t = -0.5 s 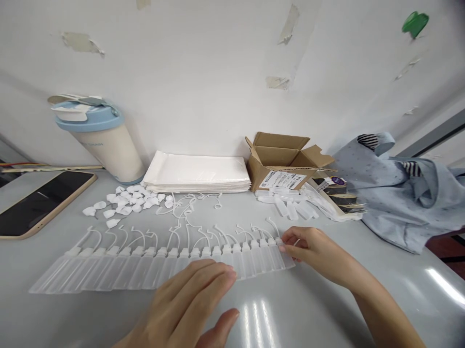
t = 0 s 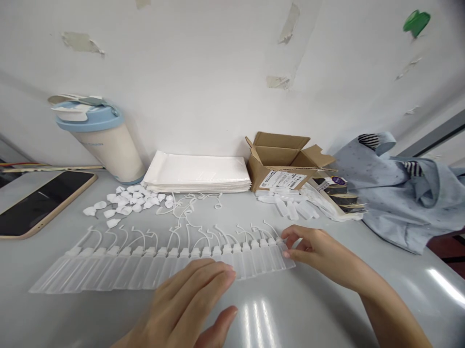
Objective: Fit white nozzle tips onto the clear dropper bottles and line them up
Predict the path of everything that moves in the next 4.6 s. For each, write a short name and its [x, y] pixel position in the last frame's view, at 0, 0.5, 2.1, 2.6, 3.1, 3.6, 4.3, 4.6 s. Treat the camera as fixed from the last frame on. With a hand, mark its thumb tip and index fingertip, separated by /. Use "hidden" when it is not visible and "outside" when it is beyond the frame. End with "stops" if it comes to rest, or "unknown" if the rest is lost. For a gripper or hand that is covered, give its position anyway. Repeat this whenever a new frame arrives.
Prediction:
left hand: [223, 298]/[231, 278] [220, 295]/[231, 278] [36, 184]/[19, 176] [66, 192]/[57, 194] [35, 196]/[9, 188] [58, 192]/[64, 188] unknown
right hand: [286, 250]/[283, 246] [303, 273]/[282, 247] [297, 268]/[282, 250] [295, 268]/[281, 251] [292, 268]/[279, 242] [294, 269]/[279, 239] [291, 212]/[292, 211] [286, 212]/[277, 206]

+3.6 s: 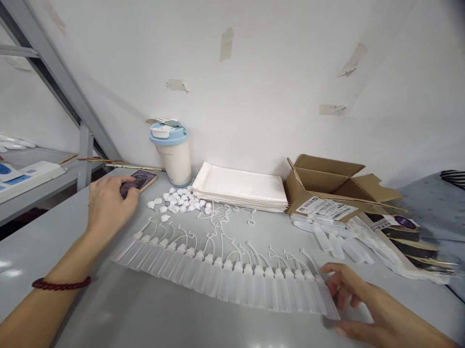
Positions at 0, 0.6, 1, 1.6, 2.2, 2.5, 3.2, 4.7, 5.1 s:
clear dropper bottle: hidden hidden hidden hidden hidden [323, 243] [340, 251] [284, 313] [283, 328]
white nozzle tip with tether: hidden hidden hidden hidden hidden hidden [213, 220] [276, 281] [284, 290]
right hand: [338, 321]/[316, 277] [337, 248]/[337, 248] [330, 246]/[317, 237] [327, 251]/[319, 240] [328, 251]/[320, 239] [325, 251]/[314, 242] [333, 250]/[337, 242] [290, 308]/[269, 284] [289, 321]/[266, 303]

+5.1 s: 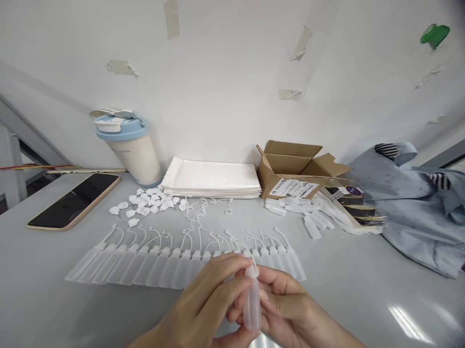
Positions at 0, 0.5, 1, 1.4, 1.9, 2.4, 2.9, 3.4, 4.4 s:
clear dropper bottle: [251, 300] [247, 294] [254, 288] [260, 279] [316, 244] [309, 258] [308, 258] [306, 261] [304, 262]
white nozzle tip with tether: [253, 267] [252, 269] [255, 272] [263, 262] [311, 230] [301, 242] [300, 241] [297, 245] [295, 243]
left hand: [245, 308]/[255, 286] [233, 296]/[259, 285] [242, 313]/[256, 292] [240, 307]/[254, 293] [229, 295]/[240, 282] [227, 291]/[241, 282] [226, 292]/[241, 273] [227, 292]/[241, 271] [230, 289]/[244, 275]
right hand: [255, 292]/[236, 282] [251, 294]/[235, 268] [249, 298]/[239, 281] [254, 288]/[249, 273] [308, 241]/[311, 247] [300, 253]/[315, 266] [300, 253]/[317, 272] [300, 255]/[300, 255] [301, 277]/[291, 233]

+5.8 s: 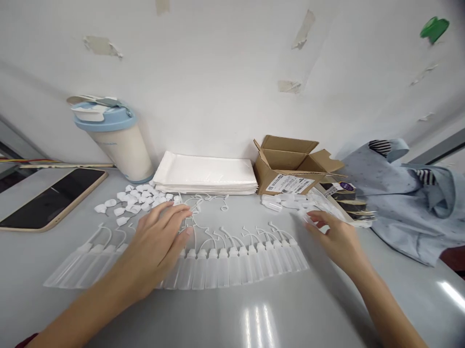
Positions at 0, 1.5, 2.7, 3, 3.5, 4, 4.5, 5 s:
clear dropper bottle: [305, 217] [255, 273] [258, 277] [261, 277] [262, 277] [262, 277] [263, 276] [263, 272]
left hand: [188, 228]/[194, 216] [224, 255]/[227, 262] [206, 281]/[217, 243] [207, 280]/[221, 249] [208, 282]/[219, 254] [208, 282]/[218, 257] [209, 283]/[217, 263] [214, 283]/[218, 256]
right hand: [306, 221]/[306, 217] [259, 285]/[254, 268] [261, 291]/[256, 263] [266, 288]/[259, 262] [266, 287]/[260, 262] [265, 286]/[260, 263] [268, 284]/[262, 260] [266, 282]/[261, 259]

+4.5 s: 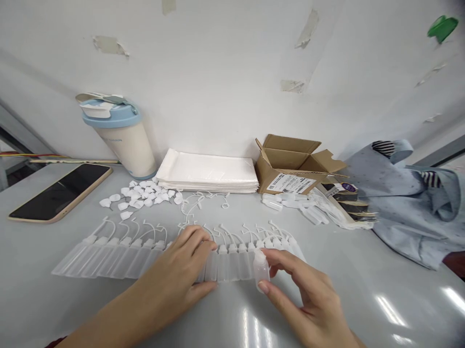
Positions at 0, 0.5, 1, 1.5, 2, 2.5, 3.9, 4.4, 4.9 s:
clear dropper bottle: [261, 271] [261, 267] [235, 305] outside outside outside outside outside [164, 339]
white nozzle tip with tether: hidden hidden [231, 276] [212, 325] [210, 327] [218, 338] [196, 333] [184, 310] [178, 297]
left hand: [209, 277]/[216, 258] [213, 277]/[218, 252] [234, 326]/[246, 283] outside outside outside outside outside/[182, 329] outside/[175, 322]
right hand: [266, 279]/[260, 256] [264, 277]/[260, 254] [241, 314]/[232, 283] outside/[217, 326] outside/[210, 338] outside outside outside outside

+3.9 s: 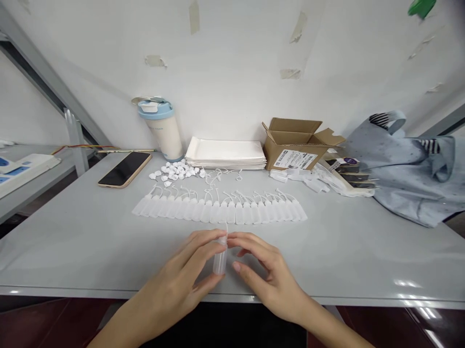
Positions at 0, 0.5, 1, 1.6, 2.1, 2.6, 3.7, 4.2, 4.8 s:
clear dropper bottle: [220, 255] [211, 250] [205, 246] stops
clear dropper bottle: hidden hidden hidden hidden hidden hidden [278, 173] [255, 194] [250, 201]
white nozzle tip with tether: [226, 233] [216, 229] [211, 228] stops
white nozzle tip with tether: hidden hidden hidden hidden hidden hidden [220, 177] [231, 193] [236, 197]
left hand: [215, 269]/[227, 248] [209, 261]/[217, 237] [201, 255]/[210, 240] [202, 258]/[211, 244] [201, 202]/[202, 202] [219, 184]/[216, 188] [221, 183]/[221, 178] [231, 191]/[226, 197] [238, 197]/[235, 200]
right hand: [236, 265]/[222, 242] [231, 267]/[221, 240] [238, 252]/[229, 242] [241, 250]/[232, 244] [278, 189]/[273, 188] [285, 175]/[284, 170] [277, 179]/[276, 174] [261, 198]/[256, 194] [256, 205]/[249, 198]

